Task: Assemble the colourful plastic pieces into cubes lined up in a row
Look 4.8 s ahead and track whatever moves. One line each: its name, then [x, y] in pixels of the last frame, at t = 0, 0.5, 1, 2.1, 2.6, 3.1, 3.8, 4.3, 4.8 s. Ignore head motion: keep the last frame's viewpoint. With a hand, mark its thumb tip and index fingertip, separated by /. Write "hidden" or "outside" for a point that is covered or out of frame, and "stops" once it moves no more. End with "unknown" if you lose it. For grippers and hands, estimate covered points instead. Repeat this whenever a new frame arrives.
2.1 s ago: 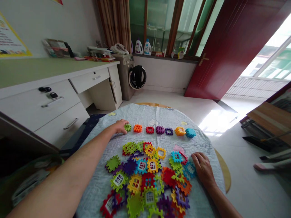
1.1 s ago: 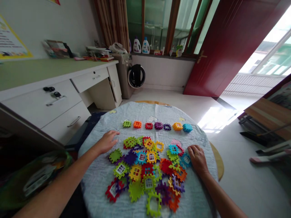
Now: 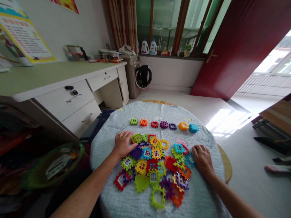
green tile with white window: [128, 163] [128, 163] [128, 163] [126, 162] [126, 147] [126, 149] hidden hidden hidden
green lattice tile: [136, 139] [129, 136] [131, 138] stops
left hand: [135, 143]/[134, 134] [132, 136]/[131, 135] [128, 135]/[128, 127] [124, 174]/[130, 159] [127, 149]/[130, 143] [126, 156]/[129, 145] [125, 140]/[134, 135] [130, 141]/[137, 137] [128, 141]/[135, 138]

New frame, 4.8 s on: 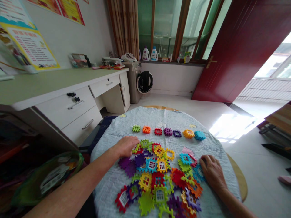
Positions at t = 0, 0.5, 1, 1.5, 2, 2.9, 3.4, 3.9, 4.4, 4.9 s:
blue tile with white window: [198, 173] [198, 173] [198, 173] [198, 173] [198, 173] [198, 173] [198, 173] [199, 169] [202, 160] [199, 158]
left hand: [130, 151]/[138, 147] [122, 133]/[127, 128] [124, 132]/[128, 128] [123, 131]/[129, 127] [120, 136]/[124, 125] [130, 152]/[128, 145] stops
right hand: [200, 159]/[200, 160] [200, 159]/[200, 160] [200, 159]/[200, 160] [200, 159]/[200, 160] [200, 159]/[200, 160] [201, 160]/[199, 160] [202, 160]/[199, 160] [201, 173]/[196, 163] [204, 166]/[200, 156] [197, 163]/[193, 150]

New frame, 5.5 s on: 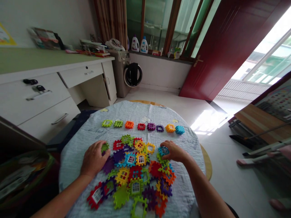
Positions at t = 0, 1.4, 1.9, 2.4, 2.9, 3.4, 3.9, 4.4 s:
blue tile with white window: [164, 151] [180, 129] stops
right hand: [164, 160]/[160, 148] [181, 134]/[178, 126] [181, 133]/[178, 126] [180, 133]/[176, 126] [180, 134]/[176, 125] [179, 132]/[178, 120] [174, 141]/[171, 137] [173, 139]/[171, 136]

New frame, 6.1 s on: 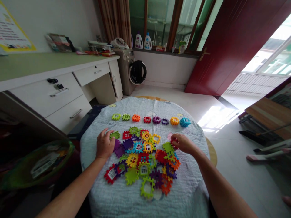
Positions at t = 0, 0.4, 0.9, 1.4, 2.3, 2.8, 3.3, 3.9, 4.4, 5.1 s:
solid red square tile: [161, 157] [161, 157] [161, 157] [161, 157] [159, 155] [168, 142] [162, 149] [177, 140] [176, 141] [164, 124]
right hand: [175, 143]/[171, 143] [172, 144]/[169, 141] [175, 144]/[176, 142] [178, 140]/[179, 139] [160, 156]/[161, 153] [167, 142]/[167, 143] [162, 154]/[161, 142] [176, 141]/[179, 136] [174, 142]/[178, 137] [163, 131]/[163, 123]

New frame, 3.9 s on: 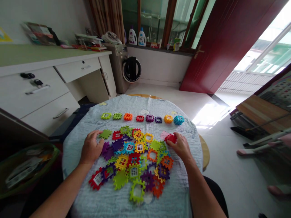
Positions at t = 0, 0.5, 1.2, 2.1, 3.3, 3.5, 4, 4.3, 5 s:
solid red square tile: [170, 139] [170, 140] [156, 123] [139, 117] stops
right hand: [169, 140]/[173, 134] [167, 141]/[171, 136] [156, 129]/[156, 121] [140, 121]/[140, 116] [165, 143]/[164, 140] [165, 143]/[164, 139] [167, 141]/[164, 139] [169, 140]/[167, 138] [163, 142]/[164, 137]

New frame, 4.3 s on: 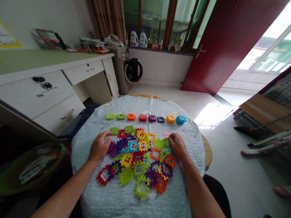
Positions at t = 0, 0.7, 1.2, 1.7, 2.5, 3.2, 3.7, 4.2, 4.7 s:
green lattice tile: [166, 143] [169, 140] [168, 139] stops
solid green square tile: [159, 144] [159, 144] [159, 144] [159, 144] [159, 138] [158, 140] stops
green triangular piece: hidden hidden hidden hidden [164, 154] [164, 155] [165, 142] [163, 142] [163, 142]
right hand: [171, 139]/[169, 137] [166, 141]/[167, 136] [169, 136]/[170, 132] [170, 139]/[169, 133] [163, 136]/[161, 134] [167, 153]/[164, 148] [164, 144]/[163, 137] [149, 168]/[145, 155] [155, 157]/[150, 146]

